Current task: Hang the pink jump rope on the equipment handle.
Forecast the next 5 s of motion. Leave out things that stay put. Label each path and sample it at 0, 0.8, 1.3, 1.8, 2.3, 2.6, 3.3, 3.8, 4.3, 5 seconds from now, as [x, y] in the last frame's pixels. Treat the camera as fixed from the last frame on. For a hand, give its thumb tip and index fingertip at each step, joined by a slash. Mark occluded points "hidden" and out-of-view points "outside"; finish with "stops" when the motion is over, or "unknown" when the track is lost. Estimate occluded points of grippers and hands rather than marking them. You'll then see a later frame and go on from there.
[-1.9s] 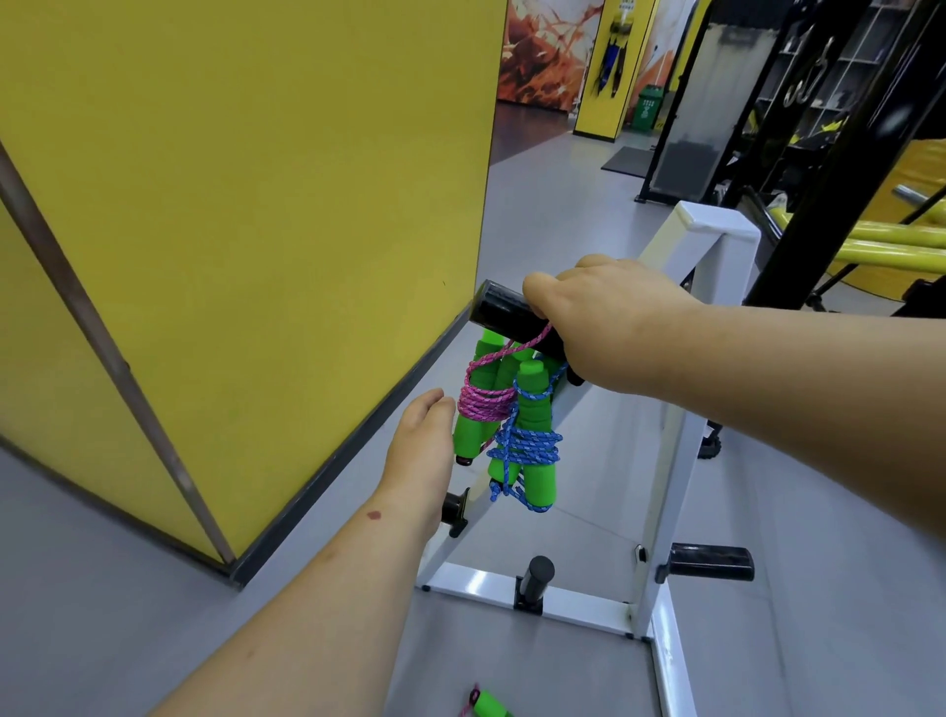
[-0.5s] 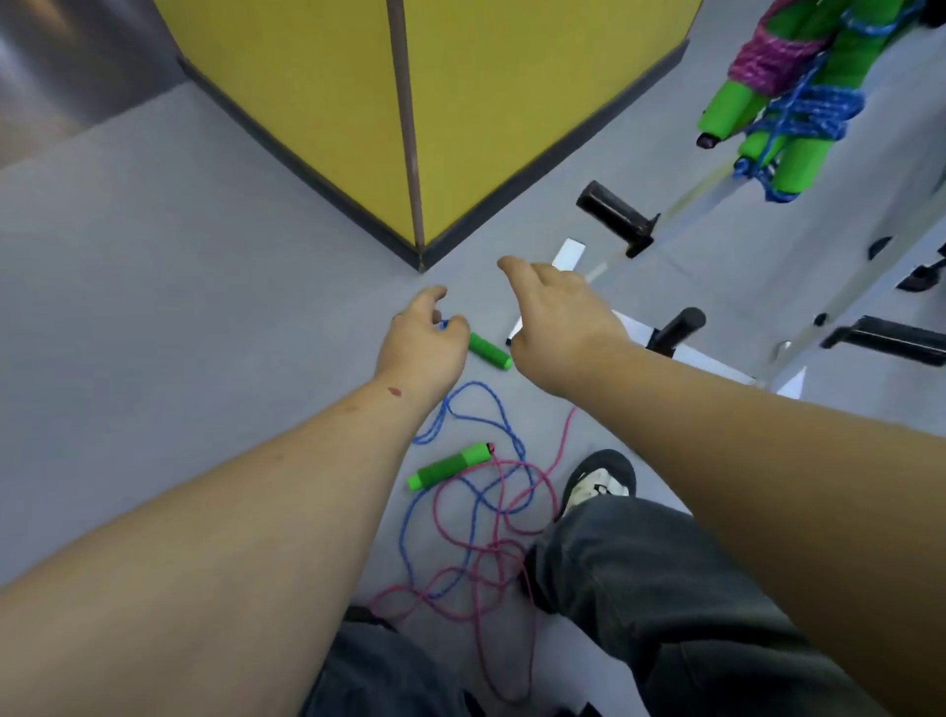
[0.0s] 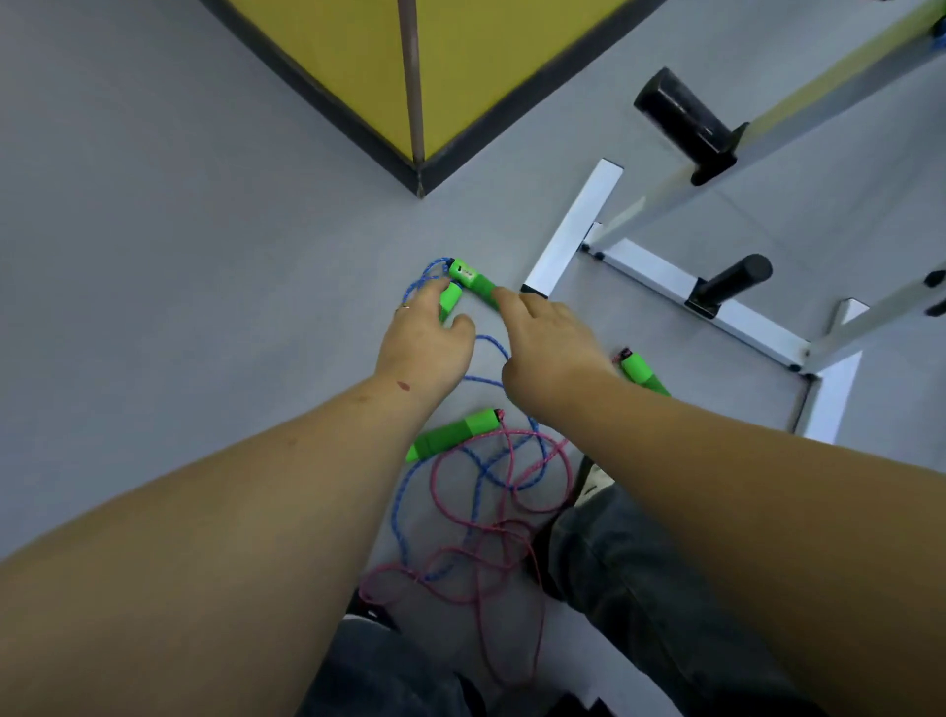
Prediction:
pink jump rope with green handles: [488, 466] [488, 466] [470, 429] [470, 428] [469, 417] [463, 373] hidden hidden hidden hidden
left hand: [459, 313]/[445, 278] [469, 419]/[454, 374] [448, 442]/[454, 407] [447, 439]/[456, 407] [453, 422]/[460, 409] [457, 375]/[454, 372] unknown
right hand: [522, 360]/[498, 288] [494, 426]/[477, 398] [498, 442]/[476, 414] [495, 438]/[479, 415] [494, 428]/[477, 406] [488, 379]/[478, 364] unknown

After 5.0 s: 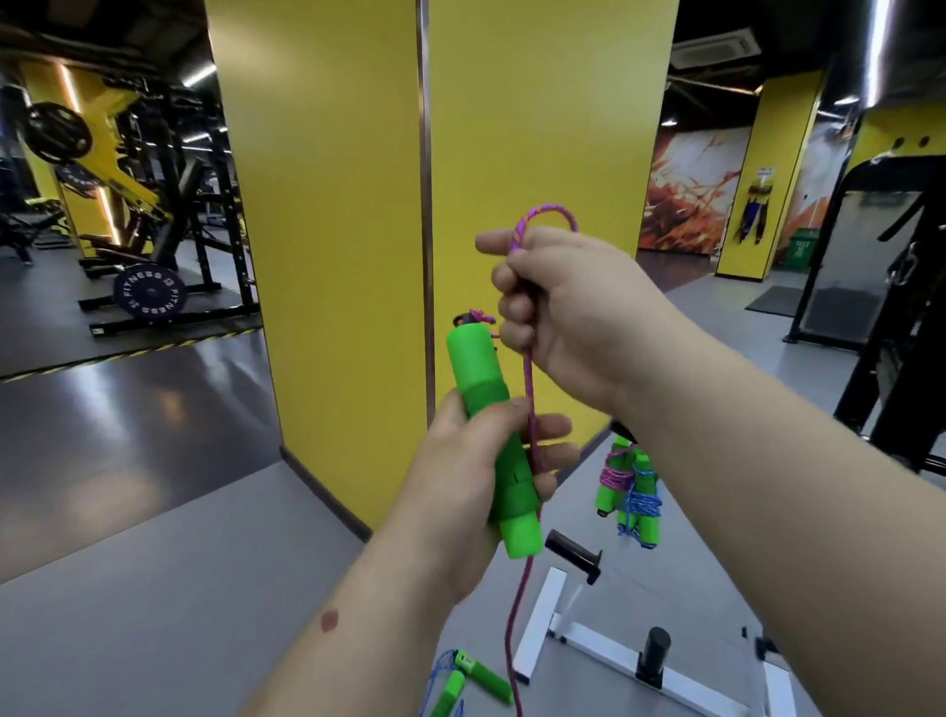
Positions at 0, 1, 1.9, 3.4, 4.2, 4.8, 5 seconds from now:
pink jump rope with green handles: [503, 436] [453, 354] [427, 344] [404, 347] [415, 368] [391, 350] [457, 452]
left hand: [529, 398]/[523, 395] [482, 316]/[475, 328] [438, 292]/[446, 304] [421, 286]/[422, 301] [426, 313]/[432, 319] [407, 292]/[405, 302] [486, 398]/[483, 396]
right hand: [512, 268]/[479, 253] [508, 299]/[483, 327] [492, 368]/[483, 421] [470, 391]/[453, 437] [485, 369]/[478, 411] [471, 392]/[459, 425] [476, 252]/[450, 267]

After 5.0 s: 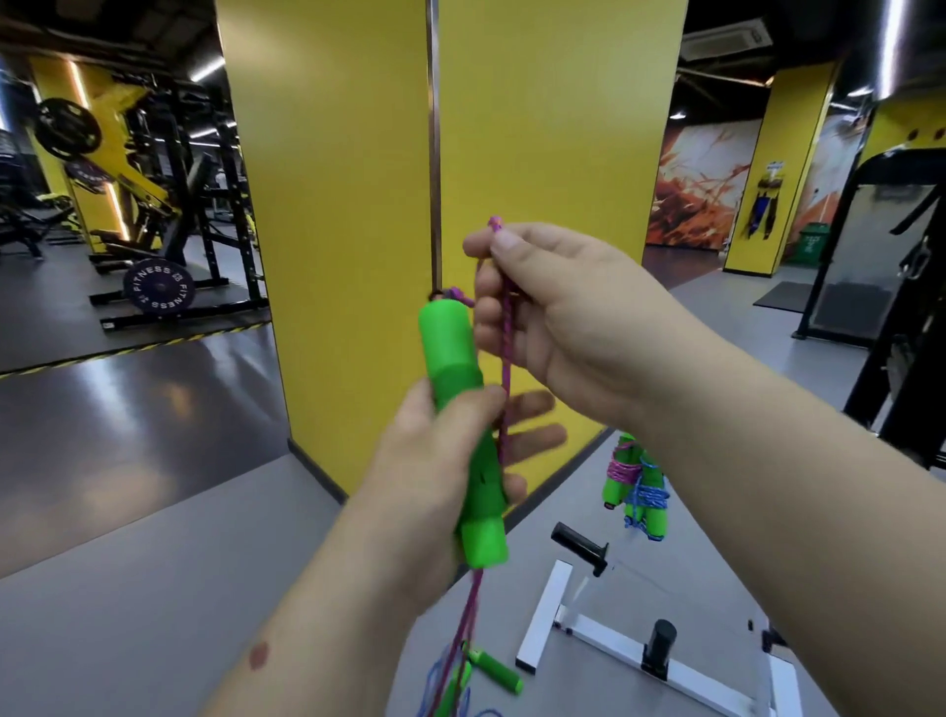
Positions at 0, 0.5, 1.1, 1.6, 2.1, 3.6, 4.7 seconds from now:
pink jump rope with green handles: [473, 436] [423, 351] [422, 330] [426, 368] [501, 476] [503, 451] [519, 434]
left hand: [502, 384]/[498, 382] [452, 290]/[458, 300] [444, 275]/[447, 280] [435, 261]/[434, 276] [521, 393]/[516, 390] [561, 401]/[536, 376] [588, 456]/[561, 373]
right hand: [493, 240]/[467, 255] [485, 345]/[476, 385] [476, 347]/[460, 373] [457, 368]/[452, 419] [509, 263]/[473, 267] [471, 264]/[459, 330] [515, 197]/[504, 251]

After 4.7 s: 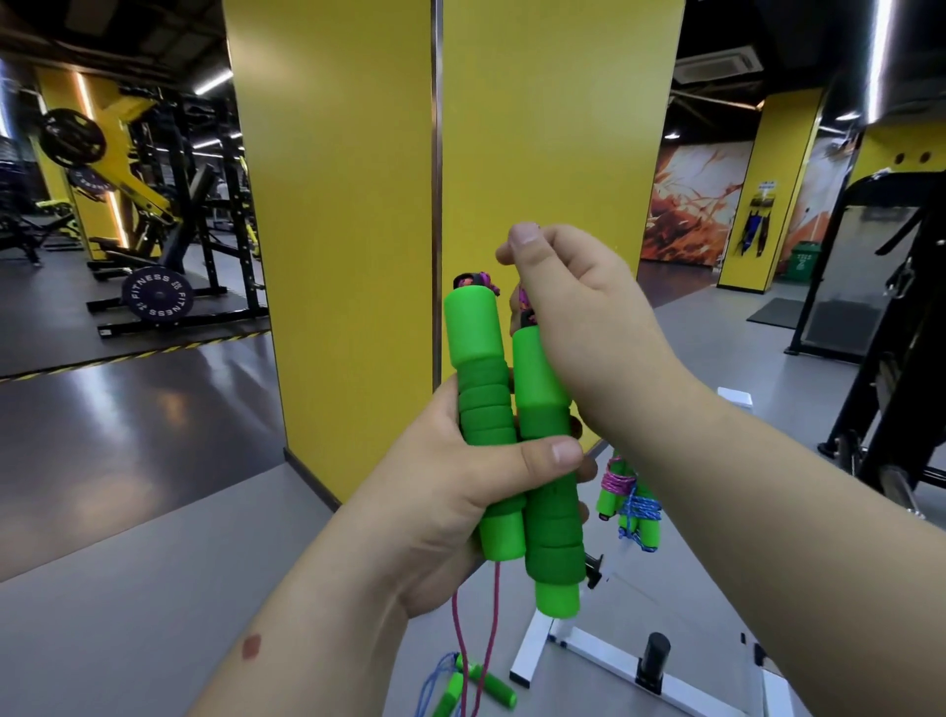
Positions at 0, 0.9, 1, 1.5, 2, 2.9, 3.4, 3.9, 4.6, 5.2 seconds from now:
pink jump rope with green handles: [517, 441] [505, 404] [466, 369] [539, 457] [482, 460] [480, 521] [535, 601] [517, 531] [564, 668] [467, 525]
left hand: [581, 461]/[557, 384] [553, 465]/[550, 427] [531, 415]/[529, 382] [455, 475]/[491, 466] [475, 521]/[473, 462] [465, 562]/[469, 510] [512, 670]/[516, 554] [511, 620]/[503, 551] [515, 697]/[555, 590] [466, 576]/[436, 516]
right hand: [516, 222]/[505, 271] [561, 217]/[496, 285] [554, 279]/[507, 333] [505, 385]/[528, 373] [518, 526]/[543, 562] [509, 554]/[519, 568] [496, 531]/[518, 549] [539, 582]/[548, 616] [551, 619]/[548, 574] [502, 631]/[539, 655]

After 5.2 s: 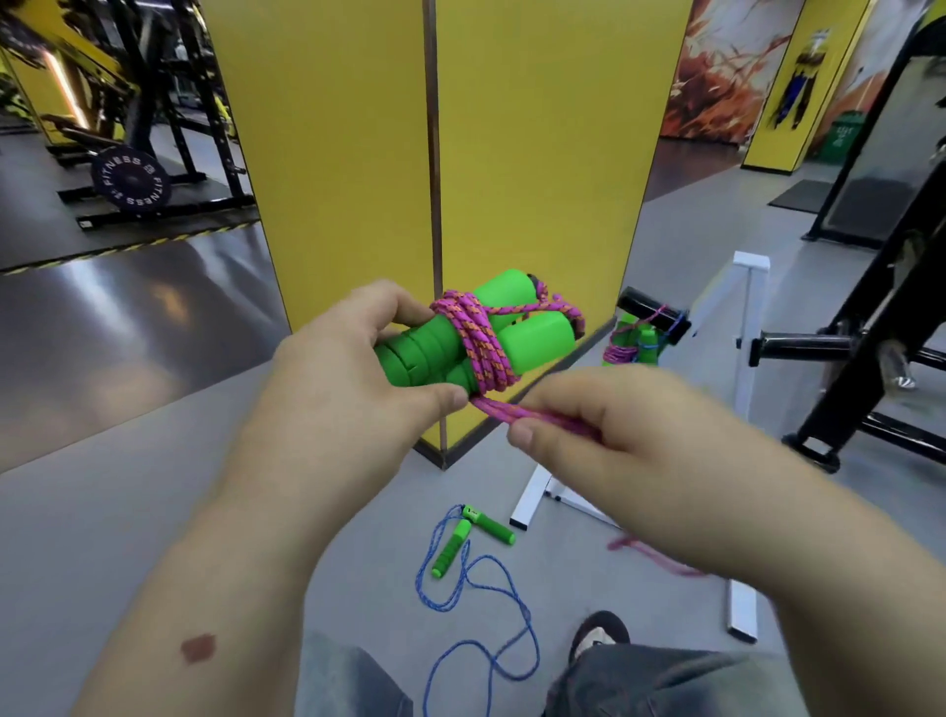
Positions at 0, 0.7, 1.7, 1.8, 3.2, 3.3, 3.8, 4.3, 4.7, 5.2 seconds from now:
pink jump rope with green handles: [473, 340] [527, 356] [506, 321] [488, 310] [459, 250] [428, 235] [456, 250] [447, 273] [454, 255] [427, 254]
left hand: [473, 393]/[441, 334] [488, 435]/[470, 326] [483, 351]/[436, 294] [456, 325]/[414, 297] [441, 289]/[457, 292] [420, 279]/[440, 281] [448, 292]/[419, 257] [439, 308]/[430, 296] [447, 296]/[424, 264] [415, 298]/[395, 261]
right hand: [509, 428]/[544, 454] [546, 440]/[531, 444] [517, 398]/[520, 431] [514, 378]/[497, 412] [588, 352]/[571, 321] [560, 367]/[550, 349] [590, 300]/[571, 244] [591, 290]/[547, 315] [564, 272]/[572, 244] [536, 292]/[561, 261]

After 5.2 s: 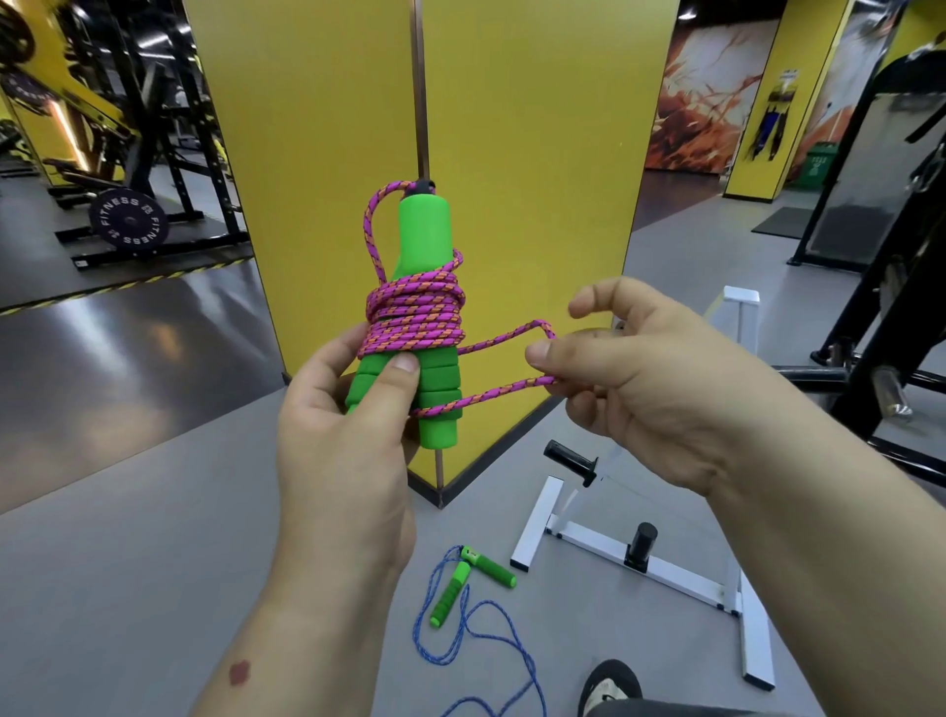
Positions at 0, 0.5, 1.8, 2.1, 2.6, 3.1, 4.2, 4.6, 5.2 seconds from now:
pink jump rope with green handles: [415, 313] [415, 314] [547, 355] [574, 347] [588, 341] [594, 343] [604, 350] stops
left hand: [404, 357]/[384, 318] [404, 356]/[382, 323] [582, 376]/[548, 349] [606, 352]/[573, 340] [618, 340]/[585, 341] [618, 338]/[618, 343] [619, 339]/[622, 348] [618, 340]/[621, 350] [631, 354]/[634, 360]
right hand: [527, 351]/[552, 318] [512, 364]/[545, 387] [580, 341]/[566, 339] [597, 325]/[588, 334] [616, 315]/[613, 326] [619, 317]/[618, 323] [624, 318]/[625, 321] [627, 314]/[629, 320] [650, 328]/[655, 322]

